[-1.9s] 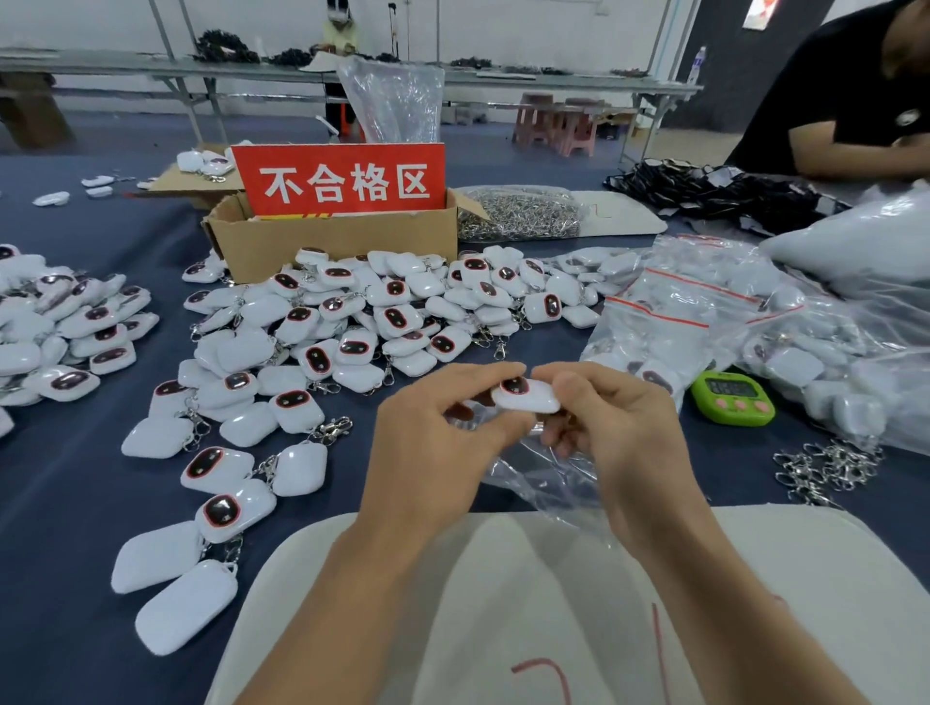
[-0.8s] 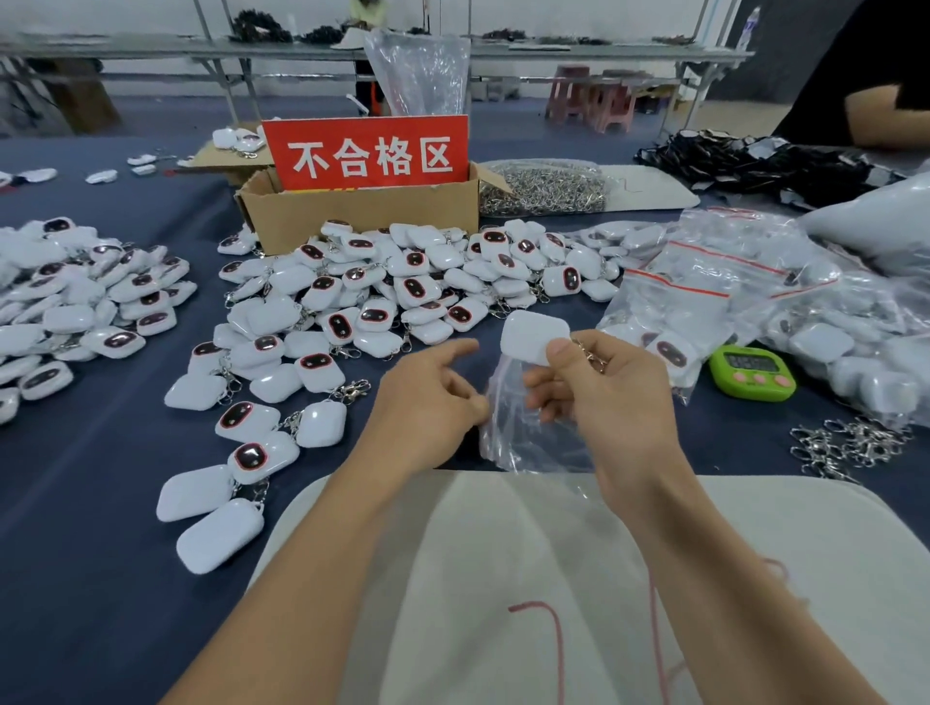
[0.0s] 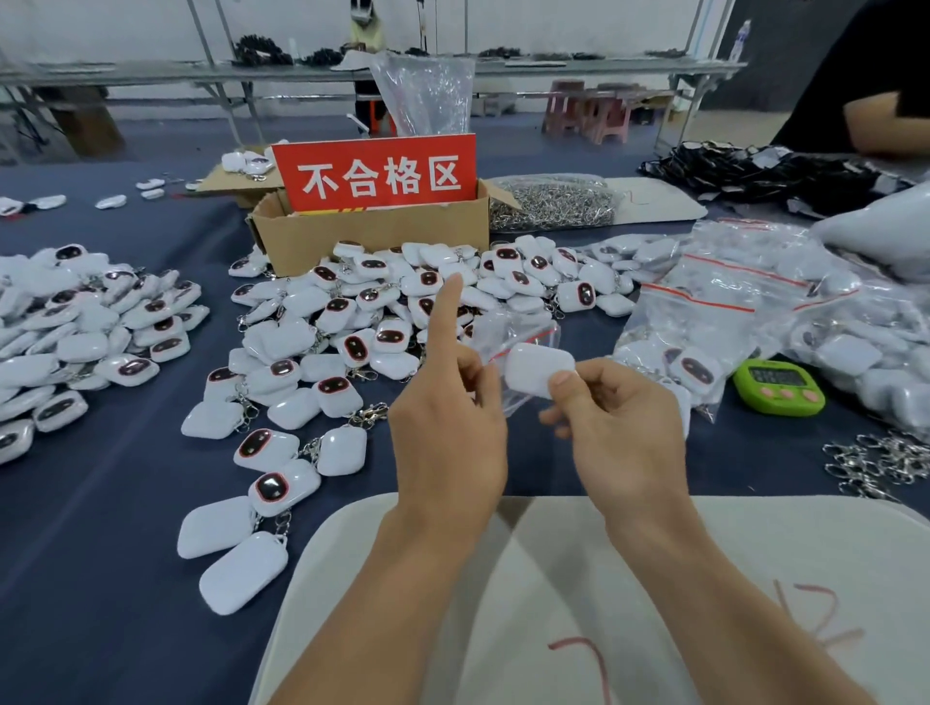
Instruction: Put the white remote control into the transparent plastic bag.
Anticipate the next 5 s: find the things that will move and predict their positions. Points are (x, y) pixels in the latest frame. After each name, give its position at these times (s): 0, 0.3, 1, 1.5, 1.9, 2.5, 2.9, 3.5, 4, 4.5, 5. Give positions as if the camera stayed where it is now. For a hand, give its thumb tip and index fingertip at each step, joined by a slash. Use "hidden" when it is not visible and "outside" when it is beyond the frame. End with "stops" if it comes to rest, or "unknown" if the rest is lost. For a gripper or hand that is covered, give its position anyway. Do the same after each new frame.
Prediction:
transparent zip bag: (509, 349) (520, 337) (563, 335) (513, 422) (488, 411) (537, 457) stops
white remote control: (538, 369) (537, 375) (517, 387) (504, 395) stops
white remote control: (395, 365) (395, 365) (395, 365) (411, 366) (424, 366) (445, 367) (499, 386) (530, 371) (539, 392) (529, 396) (537, 382)
left hand: (485, 367)/(444, 275) (521, 367)/(525, 310) (546, 378)/(578, 355) (374, 362)/(388, 344) (430, 397)/(417, 338) (424, 345)/(431, 387) (533, 363)/(523, 342) (505, 356)/(539, 327) (517, 369)/(546, 342) (524, 383)/(537, 354) (528, 374)/(536, 347)
right hand: (556, 368)/(547, 382) (533, 378)/(511, 379) (566, 367)/(590, 327) (552, 431)/(537, 447) (496, 447)/(483, 409) (533, 391)/(520, 349) (519, 394)/(510, 374) (526, 377)/(519, 377) (536, 390)/(539, 414) (527, 412)/(519, 412) (530, 406)/(518, 389)

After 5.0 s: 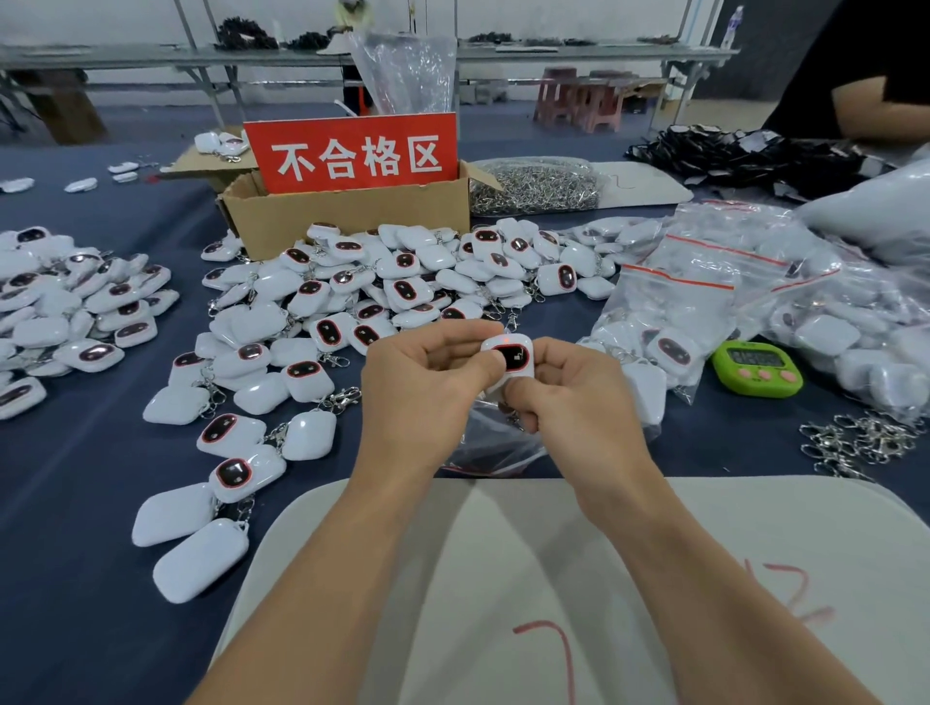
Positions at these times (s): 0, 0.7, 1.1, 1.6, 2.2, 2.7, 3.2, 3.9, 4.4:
transparent zip bag: (491, 439) (491, 439) (491, 439) (491, 439) (490, 370) (522, 354) (497, 325) (525, 354) (489, 395)
white remote control: (480, 378) (480, 378) (480, 378) (480, 378) hidden hidden hidden (516, 347) (491, 357)
white remote control: (507, 360) (521, 354) (503, 333) (507, 340) (508, 388) (519, 384) hidden hidden (468, 393)
left hand: (499, 354)/(505, 324) (509, 365)/(516, 337) (484, 329)/(489, 300) (452, 340)/(471, 328) (476, 346)/(495, 332) (512, 345)/(535, 323) (494, 363)/(524, 326) (527, 437)/(534, 408) (423, 381)/(417, 303)
right hand: (502, 387)/(488, 368) (536, 358)/(526, 333) (512, 347)/(499, 314) (529, 328)/(514, 376) (515, 371)/(543, 402) (520, 353)/(530, 396) (509, 407)/(472, 363) (554, 398)/(517, 394) (526, 425)/(480, 428)

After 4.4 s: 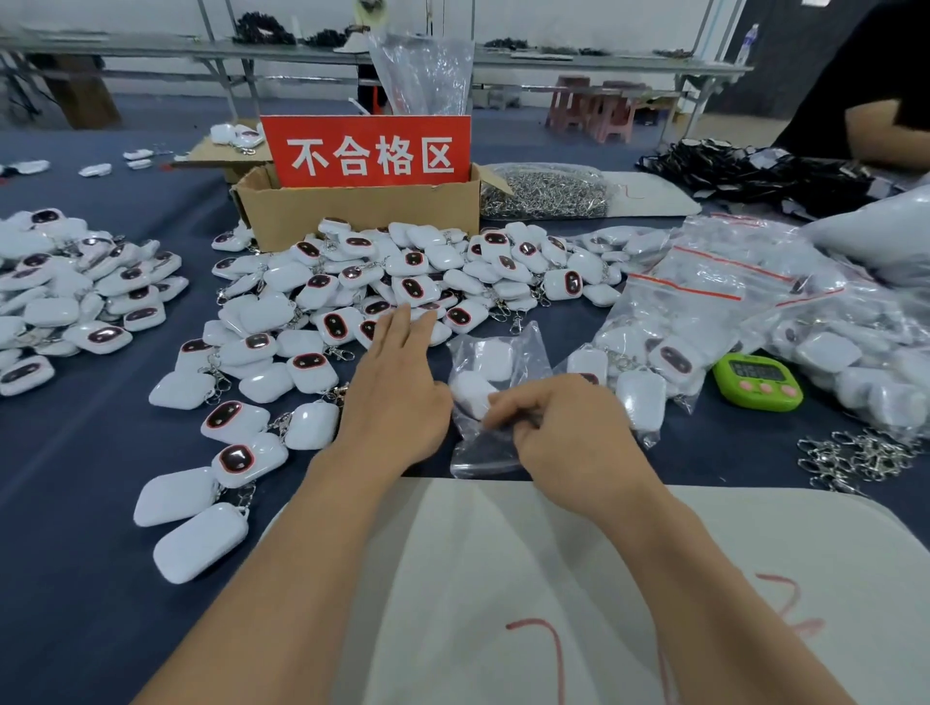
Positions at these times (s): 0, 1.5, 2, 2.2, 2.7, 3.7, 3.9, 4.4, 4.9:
transparent zip bag: (494, 395) (510, 442) stops
white remote control: (371, 330) (494, 358) (513, 359) (515, 367) (515, 374) (517, 357) (525, 366) (514, 368) (519, 358)
left hand: (427, 380)/(425, 302) (496, 350)/(491, 314) (496, 324)/(519, 325) (498, 332)/(521, 322) (512, 360)/(536, 341) (522, 347)/(528, 340) (519, 368)/(517, 326) (502, 360)/(503, 345) (496, 336)/(510, 328)
right hand: (527, 428)/(482, 428) (490, 404)/(479, 311) (523, 354)/(504, 338) (523, 361)/(506, 357) (524, 373)/(520, 376) (517, 370)/(516, 349) (544, 373)/(521, 353) (530, 372)/(525, 356) (520, 368)/(511, 333)

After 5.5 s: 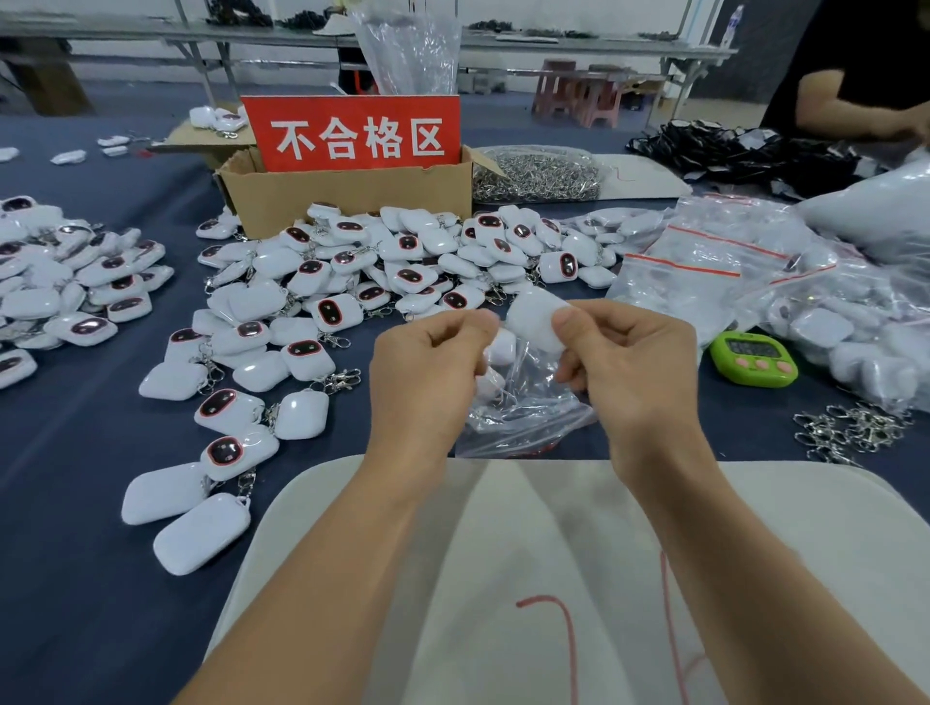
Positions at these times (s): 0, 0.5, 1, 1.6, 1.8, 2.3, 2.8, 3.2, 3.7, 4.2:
transparent zip bag: (523, 400) (504, 355) (527, 333) (519, 342) (509, 341) (513, 332) (518, 335) (518, 312) stops
white remote control: (539, 320) (536, 396) (564, 357) hidden hidden hidden hidden hidden hidden hidden
white remote control: (417, 304) (417, 304) (417, 304) hidden hidden hidden hidden (442, 296) (539, 324) (510, 357)
left hand: (494, 311)/(507, 329) (501, 369)/(514, 369) (535, 373)/(550, 347) (411, 350)/(437, 305) (412, 349)/(419, 293) (430, 317)/(420, 303) (411, 309)/(407, 287) (413, 297)/(428, 260) (516, 366)/(530, 338) (495, 347)/(513, 353)
right hand: (552, 309)/(546, 314) (532, 378)/(551, 388) (580, 377)/(560, 387) (473, 412)/(480, 342) (481, 412)/(475, 349) (478, 409)/(467, 345) (476, 400)/(467, 341) (493, 353)/(489, 365) (540, 344)/(525, 365) (515, 348)/(497, 366)

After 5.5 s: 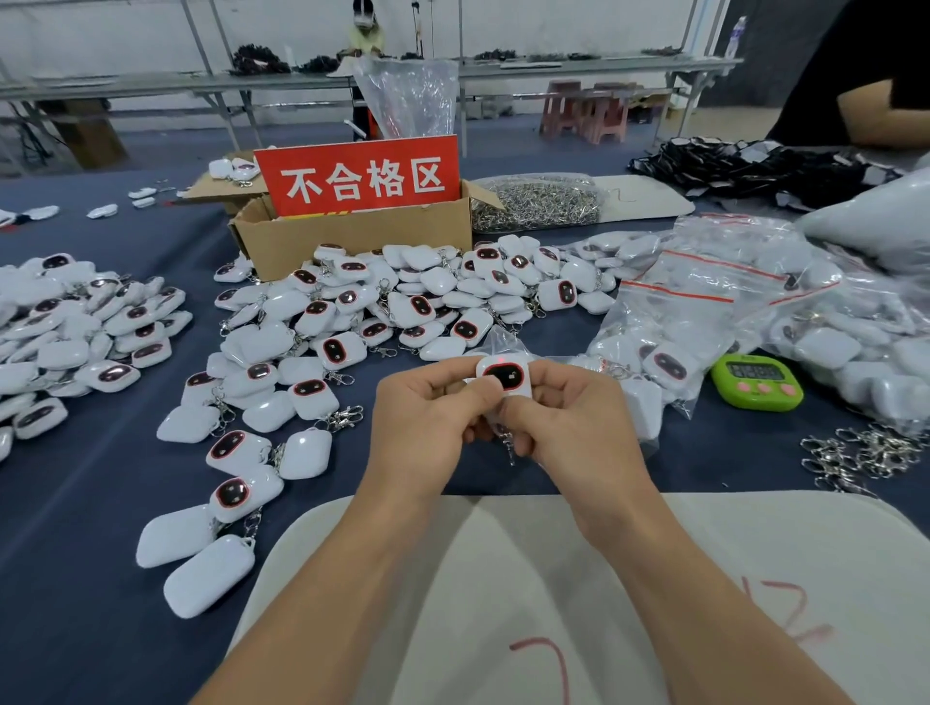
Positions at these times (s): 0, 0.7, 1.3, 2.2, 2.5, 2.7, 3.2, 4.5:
transparent zip bag: (509, 349) (509, 349) (509, 349) (516, 389) (500, 377) (501, 377) (523, 379) (507, 392)
white remote control: (503, 381) (504, 384) (509, 374) (601, 332) (593, 347) (617, 346) (556, 373) hidden
left hand: (505, 376)/(509, 361) (497, 393)/(506, 367) (513, 378)/(522, 394) (546, 437)/(540, 440) (535, 458)/(551, 427) (525, 442)/(537, 443) (504, 403)/(513, 415) (434, 387)/(437, 323)
right hand: (491, 398)/(489, 399) (527, 388)/(518, 374) (526, 370)/(527, 374) (590, 357)/(585, 365) (554, 401)/(558, 388) (562, 383)/(576, 381) (586, 374)/(587, 394) (528, 433)/(503, 412)

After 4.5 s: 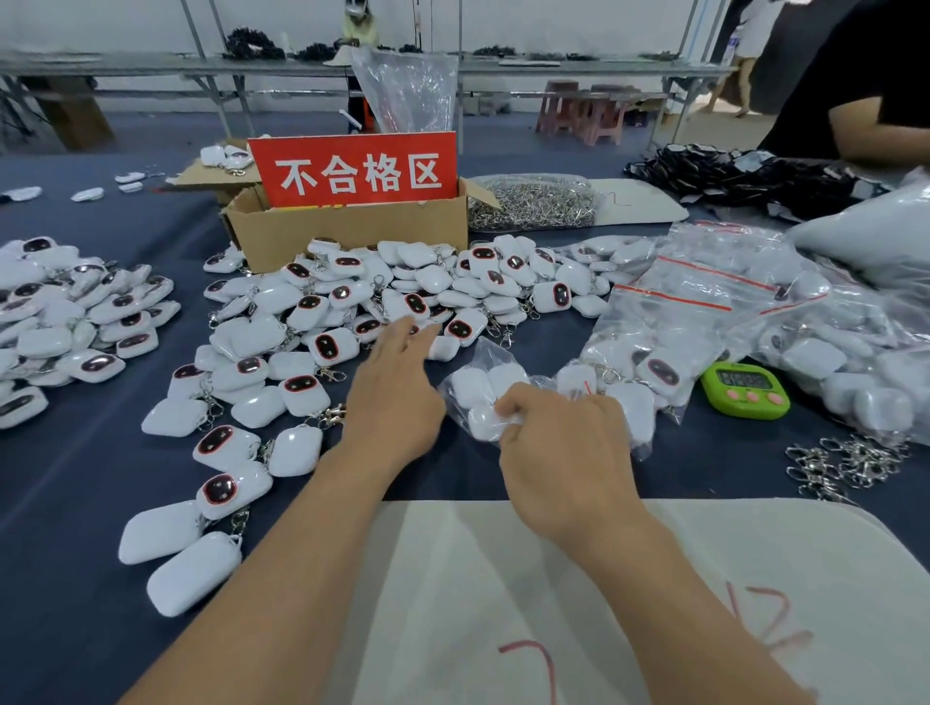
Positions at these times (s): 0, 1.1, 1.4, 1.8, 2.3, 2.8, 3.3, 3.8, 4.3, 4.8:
white remote control: (407, 305) (429, 349) (483, 407) (496, 399) (507, 403) (492, 411) (498, 406) (506, 385) (502, 382) (517, 365)
white remote control: (442, 347) (411, 388) (439, 443) hidden hidden hidden hidden hidden hidden (402, 435)
left hand: (425, 386)/(430, 322) (397, 343)/(410, 383) (467, 389)/(480, 397) (426, 370)/(428, 388) (492, 394)/(507, 356) (487, 390)/(495, 366) (503, 387)/(500, 369) (484, 404)/(498, 372) (473, 411)/(506, 345) (510, 378)/(497, 428)
right hand: (518, 435)/(494, 413) (547, 401)/(509, 379) (484, 393)/(479, 366) (500, 392)/(501, 380) (504, 408)/(492, 390) (491, 416)/(475, 396) (489, 433)/(480, 392) (522, 391)/(504, 380) (504, 388)/(501, 366) (530, 358)/(530, 368)

